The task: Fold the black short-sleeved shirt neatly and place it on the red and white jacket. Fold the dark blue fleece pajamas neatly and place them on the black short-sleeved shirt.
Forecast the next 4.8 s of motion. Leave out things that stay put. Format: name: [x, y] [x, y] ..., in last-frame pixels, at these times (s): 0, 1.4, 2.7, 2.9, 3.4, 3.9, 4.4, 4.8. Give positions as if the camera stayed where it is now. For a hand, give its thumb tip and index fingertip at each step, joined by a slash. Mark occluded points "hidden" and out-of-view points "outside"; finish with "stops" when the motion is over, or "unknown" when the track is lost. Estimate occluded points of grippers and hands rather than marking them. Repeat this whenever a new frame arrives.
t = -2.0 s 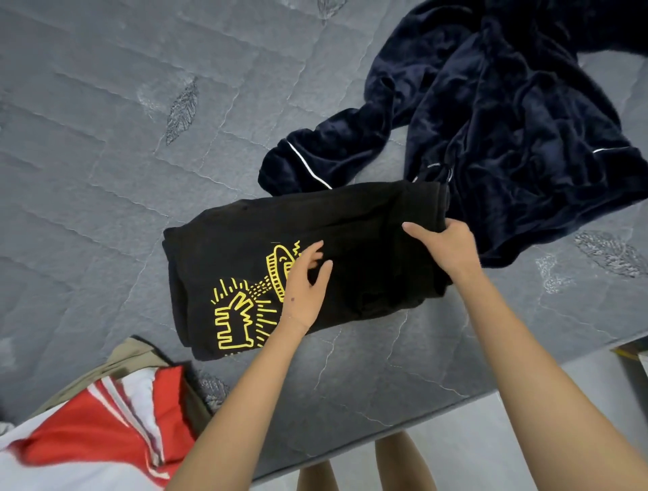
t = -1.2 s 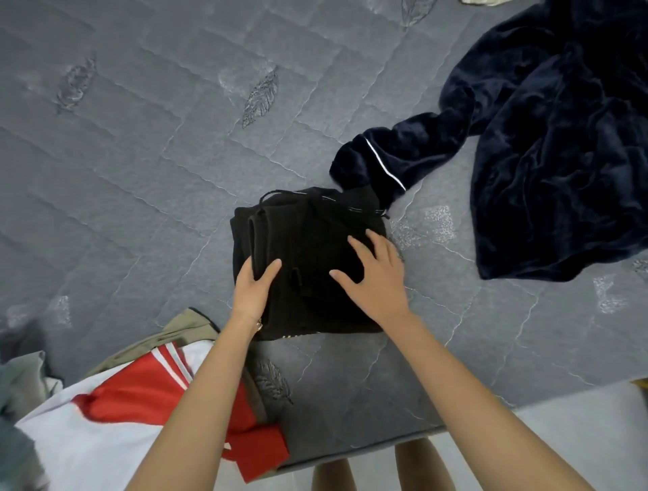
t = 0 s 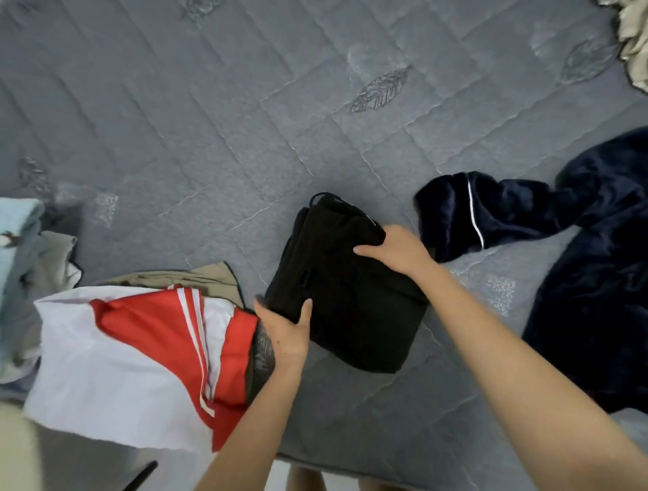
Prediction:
black shirt with yellow print: [346, 285] [223, 303] [163, 308] stops
left hand: [311, 300]/[263, 295] [91, 318]/[110, 285] outside/[157, 405] outside outside outside outside outside
right hand: [352, 250]/[364, 247] [202, 345]/[212, 332] outside outside outside outside outside outside

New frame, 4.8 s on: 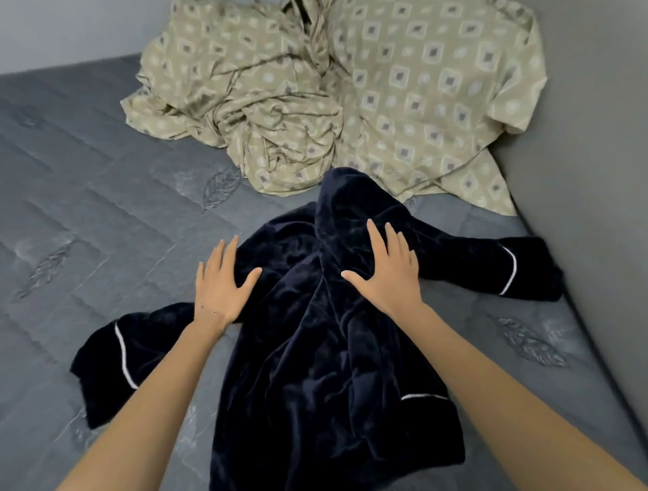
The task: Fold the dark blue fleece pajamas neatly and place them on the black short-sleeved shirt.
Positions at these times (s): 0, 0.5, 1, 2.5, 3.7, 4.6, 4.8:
dark blue fleece pajama top: [329, 339] [326, 332] [324, 374] hidden hidden outside outside
left hand: [258, 266]/[234, 235] [281, 244]/[264, 238] [259, 330]/[264, 328] unknown
right hand: [343, 269]/[373, 219] [345, 256]/[350, 253] [367, 374]/[376, 369] unknown

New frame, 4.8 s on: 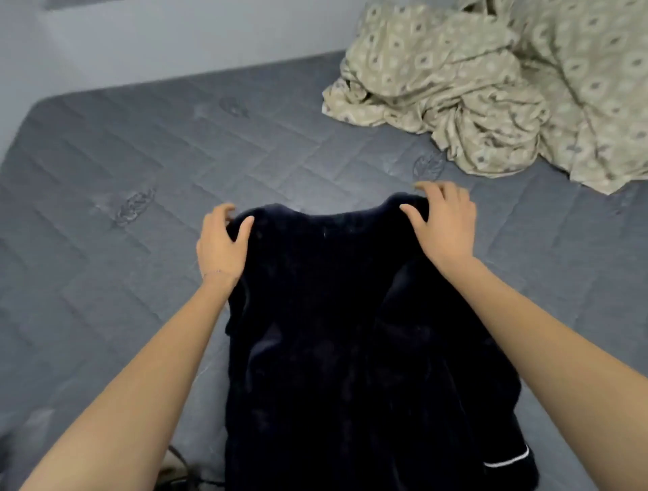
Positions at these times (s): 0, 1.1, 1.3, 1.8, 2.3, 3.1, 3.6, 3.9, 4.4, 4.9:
dark blue fleece pajama top: [354, 359] [318, 356] [313, 360] [296, 367] [284, 371] [293, 365] [289, 370] [307, 373] [352, 354] [369, 361]
left hand: [248, 217]/[237, 213] [227, 310]/[225, 307] [208, 320]/[207, 319] [134, 345]/[137, 346] [133, 396]/[131, 387] [52, 424]/[47, 421] [171, 328]/[173, 307] [222, 293]/[222, 269] [327, 305]/[325, 280] [368, 284]/[371, 262]
right hand: [406, 203]/[420, 192] [215, 300]/[209, 292] [210, 298]/[221, 295] [206, 286]/[214, 282] [131, 320]/[134, 319] [131, 372]/[135, 336] [156, 386]/[184, 317] [276, 294]/[272, 288] [386, 260]/[388, 256] [437, 275]/[460, 265]

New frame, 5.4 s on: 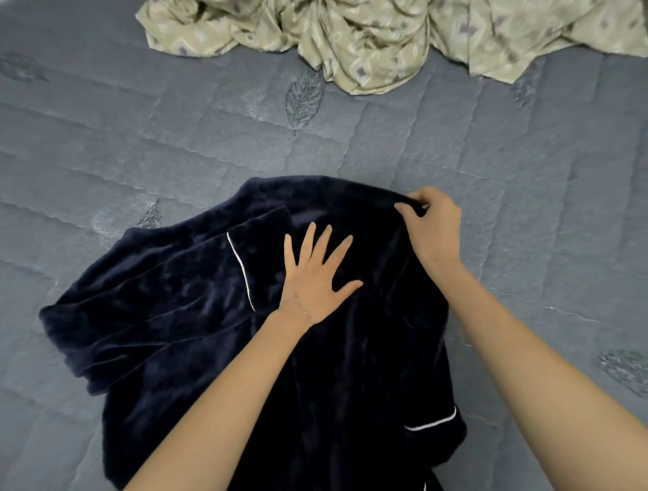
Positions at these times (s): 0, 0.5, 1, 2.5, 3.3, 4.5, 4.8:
dark blue fleece pajama top: [278, 364] [269, 354] [304, 334] [277, 364] [237, 378] [227, 393] [230, 397]
left hand: [362, 279]/[347, 233] [359, 276]/[346, 234] [435, 210]/[433, 217] [449, 246]/[408, 224] [74, 284]/[74, 282] [104, 340]/[93, 310] [119, 380]/[103, 347]
right hand: [399, 202]/[403, 205] [391, 270]/[399, 278] [430, 236]/[451, 231] [431, 238]/[422, 188] [279, 248]/[294, 214] [247, 307]/[259, 261] [271, 347]/[284, 298]

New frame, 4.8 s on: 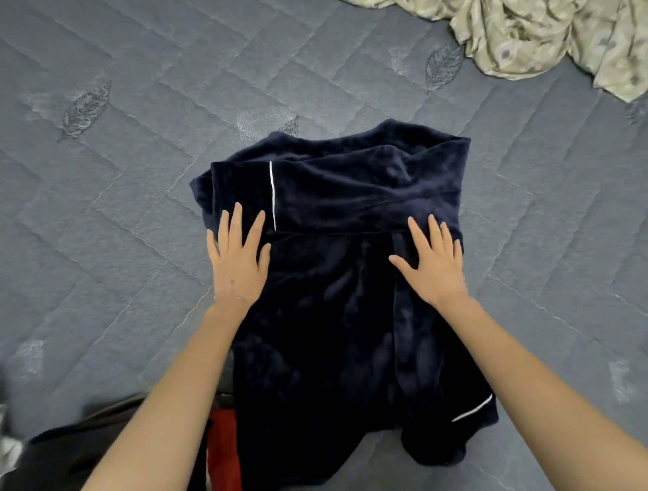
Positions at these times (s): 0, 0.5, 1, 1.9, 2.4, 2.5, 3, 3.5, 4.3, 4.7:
dark blue fleece pajama top: [342, 289] [349, 303] [365, 343] [382, 462] [363, 332] [358, 313] [349, 287] [350, 280] [348, 276] [357, 277]
left hand: [265, 244]/[258, 214] [276, 384]/[246, 378] [264, 463]/[244, 443] outside [194, 300]/[197, 303] [190, 267]/[192, 272] [306, 262]/[289, 230] [319, 248]/[302, 220] [402, 275]/[396, 245] [407, 269]/[400, 247]
right hand: [392, 254]/[412, 218] [427, 374]/[461, 343] [521, 430]/[514, 416] [518, 474]/outside [526, 282]/[516, 285] [521, 257]/[514, 262] [405, 247]/[426, 226] [416, 242]/[437, 218] [458, 220]/[471, 232] [446, 237]/[431, 249]

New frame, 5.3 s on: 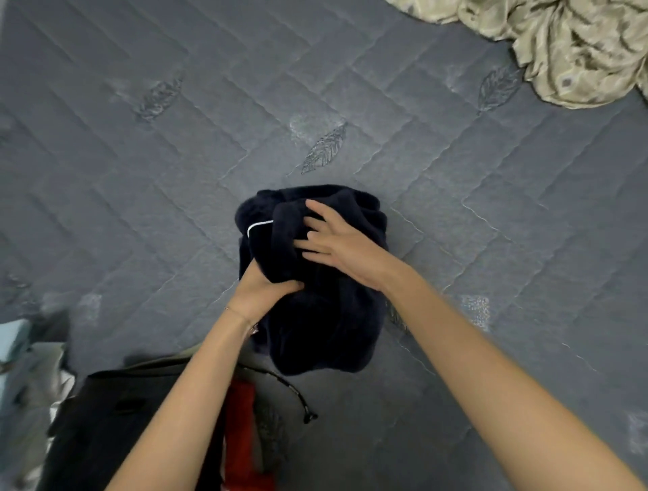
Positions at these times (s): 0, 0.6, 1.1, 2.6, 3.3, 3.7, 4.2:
dark blue fleece pajama top: [316, 278] [292, 273] [296, 281] [297, 310] [111, 409] outside [123, 465]
left hand: [303, 286]/[292, 251] [286, 279]/[273, 251] [264, 286]/[254, 255] [236, 307]/[235, 293] outside outside [19, 468]/[22, 448]
right hand: [305, 237]/[303, 204] [280, 233]/[287, 203] [282, 235]/[305, 204] [351, 293]/[347, 291] [152, 414]/[164, 390] outside [149, 474]/[183, 447]

